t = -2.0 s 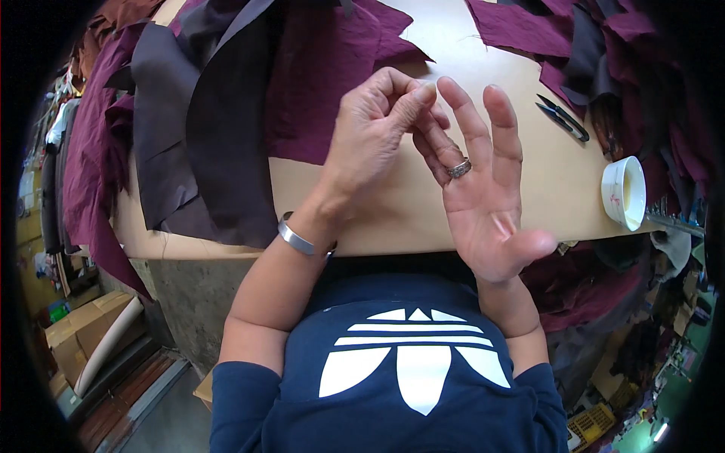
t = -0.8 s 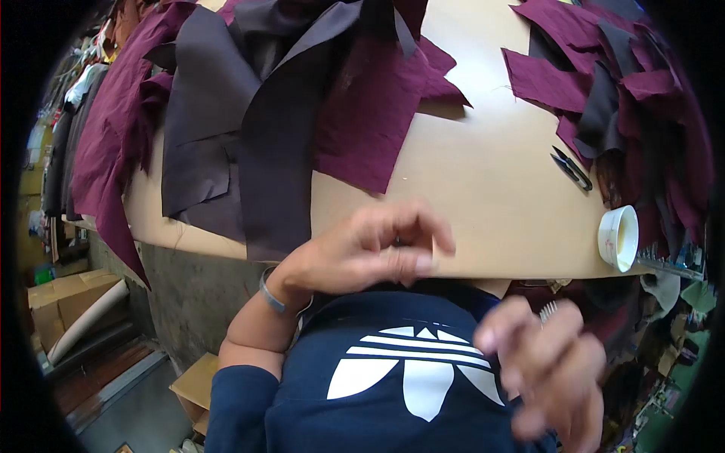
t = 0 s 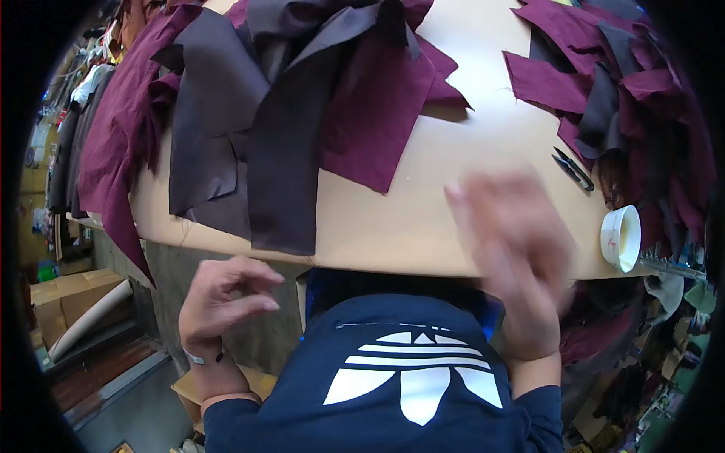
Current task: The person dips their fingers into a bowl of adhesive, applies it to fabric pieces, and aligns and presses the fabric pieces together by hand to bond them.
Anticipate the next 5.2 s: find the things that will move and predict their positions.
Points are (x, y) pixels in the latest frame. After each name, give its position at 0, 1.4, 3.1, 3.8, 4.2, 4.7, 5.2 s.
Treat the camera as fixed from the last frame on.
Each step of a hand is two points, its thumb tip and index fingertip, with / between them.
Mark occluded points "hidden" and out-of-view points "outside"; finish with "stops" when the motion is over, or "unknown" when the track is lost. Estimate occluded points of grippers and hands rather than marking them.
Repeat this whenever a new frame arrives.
maroon and dark grey fabric piece: (315, 113) (381, 90) (331, 76) (383, 40) (362, 105) (353, 99) (376, 87)
left hand: (266, 297)/(277, 279) (398, 166)/(393, 144) (469, 318)/(482, 307) (343, 1)/outside (244, 116)/(241, 94) (366, 174)/(358, 152) (371, 136)/(380, 123)
right hand: (454, 239)/(453, 216) (487, 50)/(488, 40) outside (555, 36)/(545, 20) (503, 139)/(498, 121) (458, 105)/(459, 47) (471, 42)/(456, 38)

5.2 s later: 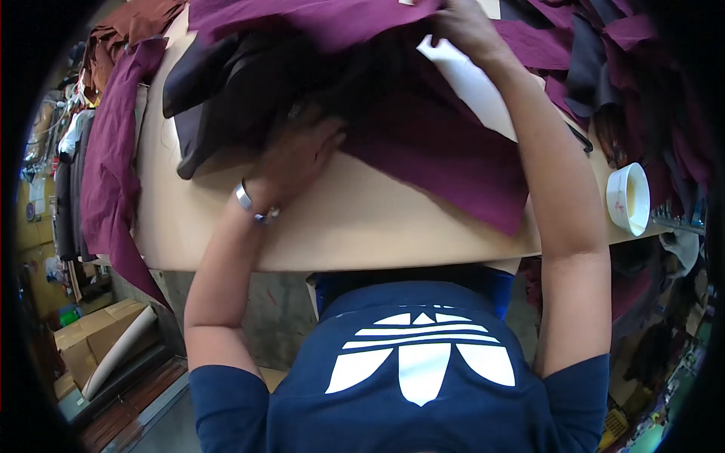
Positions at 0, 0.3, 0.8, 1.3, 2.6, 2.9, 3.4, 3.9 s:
maroon and dark grey fabric piece: (346, 79) (358, 78) (360, 62) (386, 95) (406, 97) (404, 106) (405, 85) (404, 79)
left hand: (339, 134)/(347, 118) (344, 83)/(349, 69) (363, 28)/(360, 23) (407, 33)/(402, 18) (387, 48)/(387, 21) (372, 89)/(394, 80) (367, 60)/(365, 44) (378, 60)/(361, 52)
right hand: (429, 14)/(412, 13) (474, 29)/(461, 17) (487, 43)/(472, 30) outside (468, 72)/(462, 51) (477, 80)/(475, 53) (484, 51)/(490, 21) (423, 153)/(397, 120)

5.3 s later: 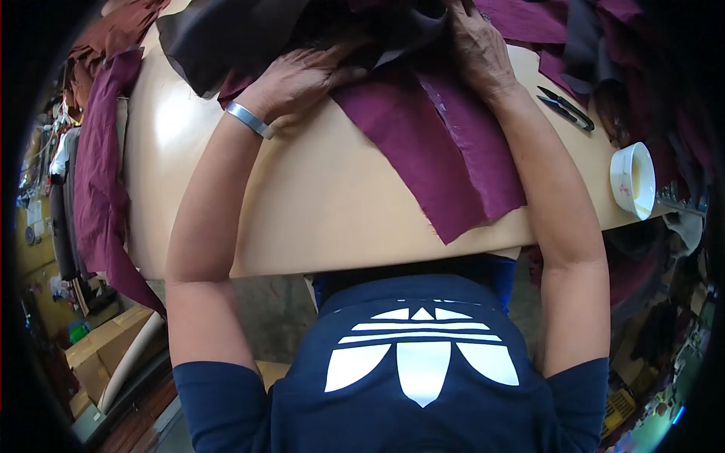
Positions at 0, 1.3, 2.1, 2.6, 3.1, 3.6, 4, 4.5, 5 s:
maroon and dark grey fabric piece: (385, 85) (381, 91) (397, 90) (398, 91) (399, 89) (402, 91) (404, 85) (408, 86) (410, 84)
black thread snips: (568, 110) (568, 110) (568, 110) (575, 118) stops
left hand: (362, 74)/(361, 40) (366, 89)/(357, 59) (361, 94)/(385, 76) (358, 94)/(382, 76) (358, 97)/(382, 75) (364, 96)/(388, 82) (370, 109)/(394, 94) (385, 99)/(399, 84) (388, 99)/(400, 80)
right hand: (462, 30)/outside (448, 29)/outside (464, 150)/(477, 91) (496, 144)/(516, 88) (528, 153)/(554, 110) (581, 241)/(596, 211) (586, 222)/(596, 193) (553, 185)/(557, 152) (548, 175)/(550, 153)

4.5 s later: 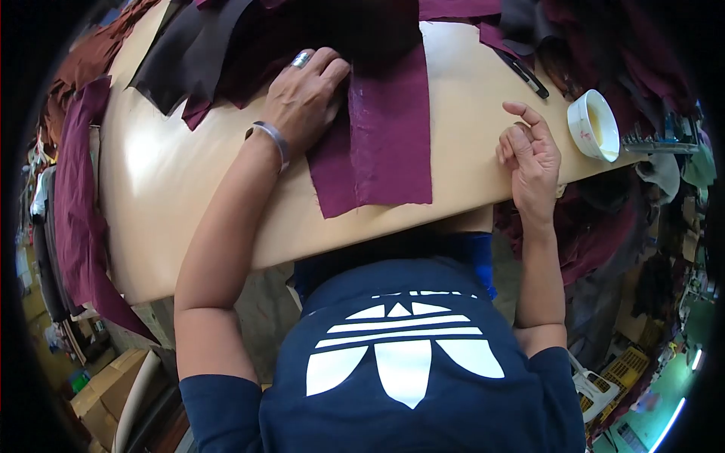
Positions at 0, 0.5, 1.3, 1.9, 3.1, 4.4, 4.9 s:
maroon and dark grey fabric piece: (353, 70) (356, 69) (357, 73) (357, 73) (347, 73) (351, 87) (351, 88)
left hand: (334, 86)/(345, 70) (337, 86)/(346, 67) (333, 89)/(347, 68) (332, 87)/(346, 68) (351, 131)/(367, 112) (361, 157)/(385, 135) (360, 164)/(390, 139)
right hand: (506, 134)/(504, 104) (500, 128)/(498, 108) (526, 154)/(541, 120) (491, 202)/(518, 143) (428, 52)/(426, 6) (474, 110)/(476, 68) (439, 111)/(445, 62)

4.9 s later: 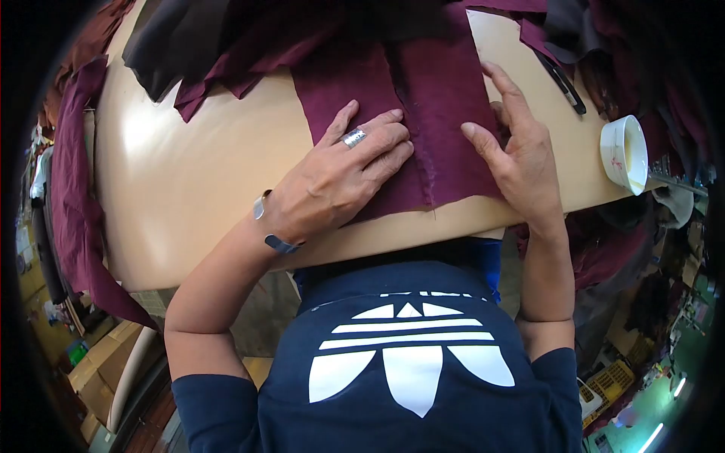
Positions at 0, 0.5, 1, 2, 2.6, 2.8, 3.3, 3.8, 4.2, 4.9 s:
left hand: (373, 172)/(409, 145) (375, 181)/(411, 160) (383, 195)/(420, 171) (366, 154)/(411, 130) (362, 131)/(413, 117) (366, 121)/(415, 105) (358, 107)/(400, 85) (358, 107)/(407, 96) (356, 88)/(404, 73) (371, 80)/(399, 62)
right hand: (470, 120)/(485, 63) (480, 125)/(488, 75) (479, 127)/(487, 83) (471, 96)/(481, 53) (470, 96)/(480, 55) (470, 94)/(481, 51) (468, 60)/(467, 20) (460, 53)/(466, 15) (460, 53)/(466, 20) (429, 135)/(410, 109)

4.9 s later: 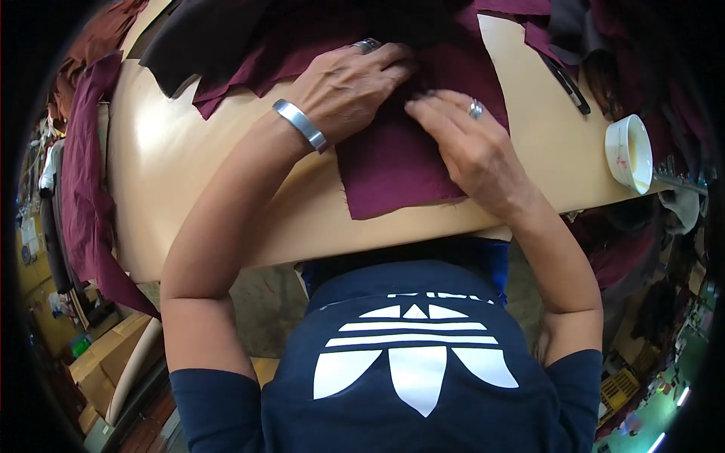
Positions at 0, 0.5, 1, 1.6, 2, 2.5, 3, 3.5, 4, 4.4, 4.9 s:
maroon and dark grey fabric piece: (385, 82) (384, 71) (382, 62) (379, 62) (373, 54) (388, 57) (395, 64) (397, 67) (394, 69) (386, 68) (376, 65)
left hand: (382, 80)/(408, 63) (374, 3)/outside outside outside outside (368, 61)/(387, 47) (388, 81)/(404, 66) (382, 78)/(406, 64) (374, 79)/(410, 66) (389, 39)/(416, 28) outside
right hand: (437, 132)/(420, 107) (453, 176)/(439, 162) (458, 173)/(437, 157) (447, 54)/(441, 23) (414, 44)/(415, 10) (448, 32)/(466, 1) (452, 42)/(465, 5) (457, 34)/(456, 10) (453, 32)/(453, 13) (425, 89)/(415, 71) (426, 88)/(410, 67)

